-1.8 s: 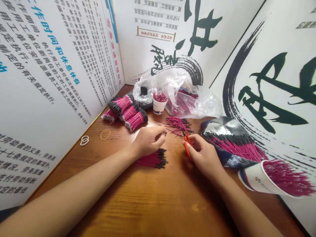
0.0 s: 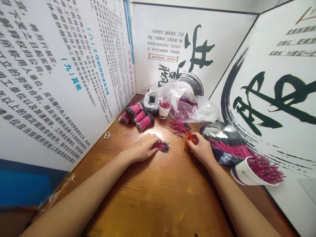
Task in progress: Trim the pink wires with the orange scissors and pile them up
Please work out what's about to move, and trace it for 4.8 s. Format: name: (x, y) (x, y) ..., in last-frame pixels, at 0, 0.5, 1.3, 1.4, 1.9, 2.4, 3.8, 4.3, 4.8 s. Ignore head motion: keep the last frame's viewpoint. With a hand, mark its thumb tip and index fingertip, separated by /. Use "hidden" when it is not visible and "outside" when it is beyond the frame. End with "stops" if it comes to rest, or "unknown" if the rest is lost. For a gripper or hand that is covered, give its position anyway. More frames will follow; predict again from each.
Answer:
orange scissors: (189, 139) (189, 139) (186, 139) (186, 138) (187, 140) (187, 139) (176, 145) (177, 147) (174, 147)
left hand: (158, 148)/(161, 145) (158, 145)/(160, 147) (156, 145)/(159, 147) (158, 146)/(160, 146) (155, 145)/(157, 148) (159, 148)/(161, 148) (165, 146)/(167, 143) (160, 140)/(160, 145) (161, 144)/(162, 147)
right hand: (188, 140)/(187, 137) (188, 140)/(187, 136) (187, 140)/(186, 137) (187, 139)/(186, 137) (187, 141)/(186, 138) (186, 141)/(185, 139) (176, 147)/(175, 147) (175, 148)/(174, 148) (173, 149)/(174, 151)

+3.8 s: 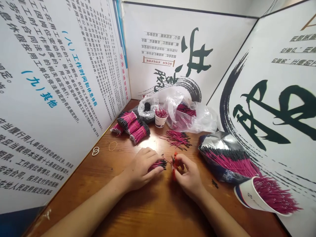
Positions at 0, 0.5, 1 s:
left hand: (162, 167)/(164, 162) (156, 160)/(156, 164) (158, 164)/(158, 166)

